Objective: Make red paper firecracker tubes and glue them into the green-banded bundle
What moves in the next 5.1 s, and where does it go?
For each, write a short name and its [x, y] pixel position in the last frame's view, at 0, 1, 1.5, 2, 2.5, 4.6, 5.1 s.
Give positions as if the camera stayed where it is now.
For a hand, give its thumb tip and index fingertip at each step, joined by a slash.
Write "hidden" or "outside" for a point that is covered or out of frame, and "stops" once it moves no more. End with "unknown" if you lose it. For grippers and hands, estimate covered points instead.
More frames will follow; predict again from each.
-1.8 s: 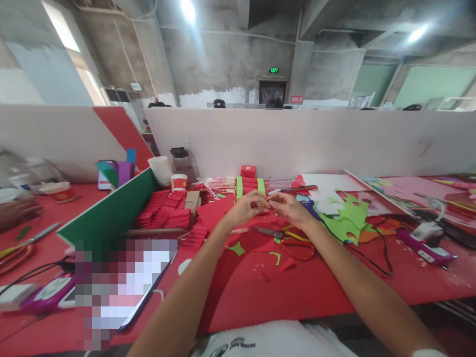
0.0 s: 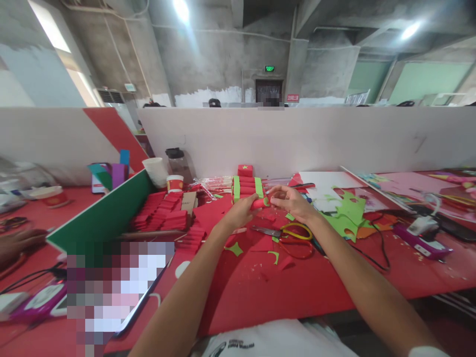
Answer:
scissors with red and yellow handles: [285, 235] [285, 235] [285, 235] [285, 235] [283, 237] [296, 222] [296, 222]
pink pen: [239, 231] [239, 231] [239, 231] [239, 231] [239, 231] [259, 203] [257, 209]
small red paper cutout: [258, 203] [258, 204] [259, 204] [245, 205] hidden hidden hidden
left hand: [260, 210]/[260, 206] [258, 211]/[259, 206] [257, 211]/[259, 208] [242, 212]/[242, 204] [237, 214]/[240, 212] [245, 229]/[246, 236] [247, 235]/[248, 240]
right hand: [271, 202]/[270, 194] [270, 203]/[271, 196] [269, 205]/[269, 196] [270, 209]/[269, 203] [267, 234]/[263, 226] [253, 209]/[253, 211] [250, 213]/[249, 216]

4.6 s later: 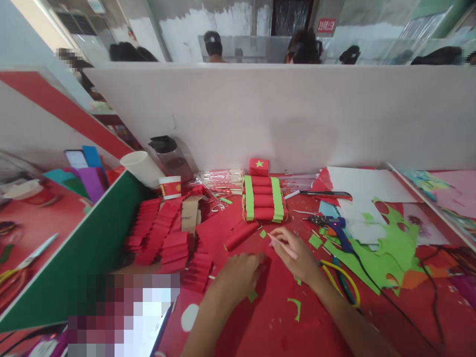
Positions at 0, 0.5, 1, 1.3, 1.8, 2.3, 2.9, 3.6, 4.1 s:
pink pen: [283, 247] [280, 252] [307, 239] [304, 238] [253, 245] [238, 250] [342, 246] [360, 246] [378, 248]
red paper tube with green end cap: [242, 235] [242, 235] [242, 235] [242, 235] [242, 235] [236, 246] [309, 221] [323, 216] [332, 217]
left hand: [261, 268]/[262, 272] [263, 270]/[263, 270] [255, 259]/[256, 258] [300, 289]/[289, 275] [292, 300]/[288, 298] unknown
right hand: [273, 242]/[272, 239] [268, 246]/[266, 246] [293, 232]/[288, 233] [289, 226]/[283, 227] [245, 250]/[243, 244] [236, 256]/[234, 253] [306, 234]/[318, 229] [320, 226]/[330, 222] [332, 222]/[346, 220]

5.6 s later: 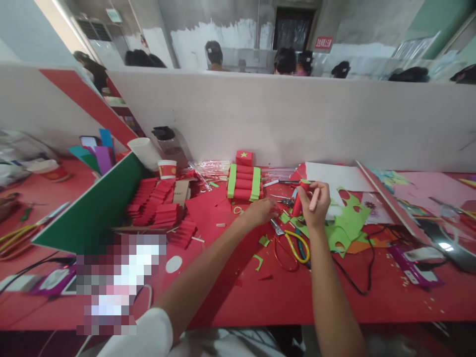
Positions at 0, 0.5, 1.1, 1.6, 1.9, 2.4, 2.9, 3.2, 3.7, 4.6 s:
pink pen: [315, 198] [310, 198] [285, 205] [282, 207] [278, 209] [250, 209] [255, 214] [249, 221] stops
red paper tube with green end cap: [298, 201] [299, 197] [272, 203] [271, 204] [267, 205] [262, 206] [257, 206] stops
left hand: [275, 215]/[275, 211] [278, 215]/[278, 214] [255, 198]/[260, 197] [256, 211]/[265, 207] [231, 200]/[240, 198] [224, 220]/[229, 220] [237, 244]/[243, 234] [236, 244]/[243, 233] [233, 239]/[241, 232] [232, 238]/[240, 232]
right hand: [299, 188]/[310, 189] [294, 190]/[304, 188] [269, 206]/[278, 201] [265, 210]/[274, 204] [262, 210]/[269, 204] [249, 207]/[244, 206] [245, 211]/[241, 209] [238, 220]/[238, 221] [240, 220]/[241, 223] [243, 220]/[244, 224]

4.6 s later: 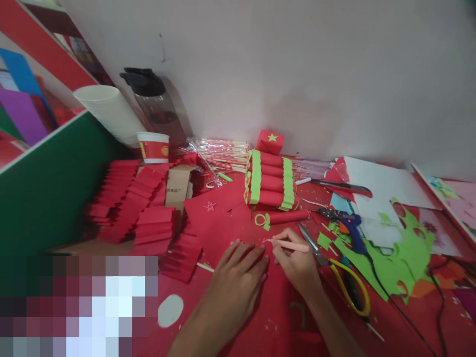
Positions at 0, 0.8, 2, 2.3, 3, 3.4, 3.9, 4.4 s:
pink pen: [289, 245] [288, 246] [289, 244] [298, 240] [304, 242] [295, 246] [283, 257] [265, 237]
left hand: [263, 274]/[272, 262] [263, 273]/[272, 261] [257, 269]/[268, 262] [237, 254]/[250, 245] [246, 247]/[251, 241] [258, 253]/[261, 244] [268, 259]/[271, 251] [253, 246]/[255, 249]
right hand: [273, 242]/[275, 246] [272, 244]/[274, 248] [274, 241]/[274, 244] [283, 236]/[285, 238] [294, 238]/[293, 240] [291, 244]/[289, 246] [276, 261]/[271, 257] [295, 243]/[288, 237]

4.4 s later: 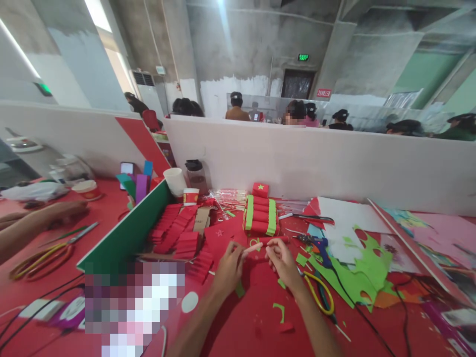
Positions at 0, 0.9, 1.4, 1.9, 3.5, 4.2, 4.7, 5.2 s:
scissors with red and yellow handles: [306, 279] [306, 279] [306, 279] [306, 279] [303, 276] hidden hidden [292, 244]
pink pen: [253, 248] [230, 252] [230, 252] [230, 252] [230, 252] [230, 252] [230, 252] hidden
notched red paper sheet: [257, 270] [260, 269] [261, 264] [262, 261] [266, 252] [264, 212] [278, 188] [300, 208]
left hand: [244, 252]/[247, 259] [255, 265]/[259, 257] [250, 259]/[254, 249] [253, 258]/[255, 257] [250, 254]/[248, 258] [254, 222]/[248, 225] [270, 200]/[267, 207] [282, 208]/[277, 213]
right hand: [268, 247]/[268, 248] [261, 274]/[265, 258] [269, 258]/[267, 241] [270, 254]/[269, 250] [306, 288]/[300, 265] unknown

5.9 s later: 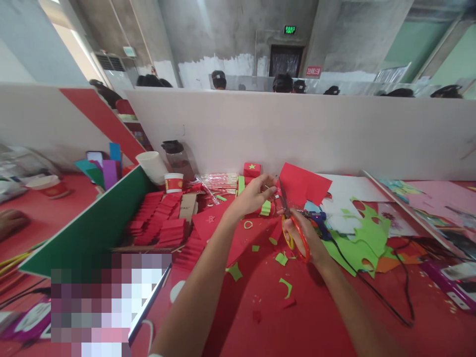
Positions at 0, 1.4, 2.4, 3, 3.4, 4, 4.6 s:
notched red paper sheet: [303, 186] [306, 185] [296, 186] [297, 185] [297, 183] [295, 181] [293, 179]

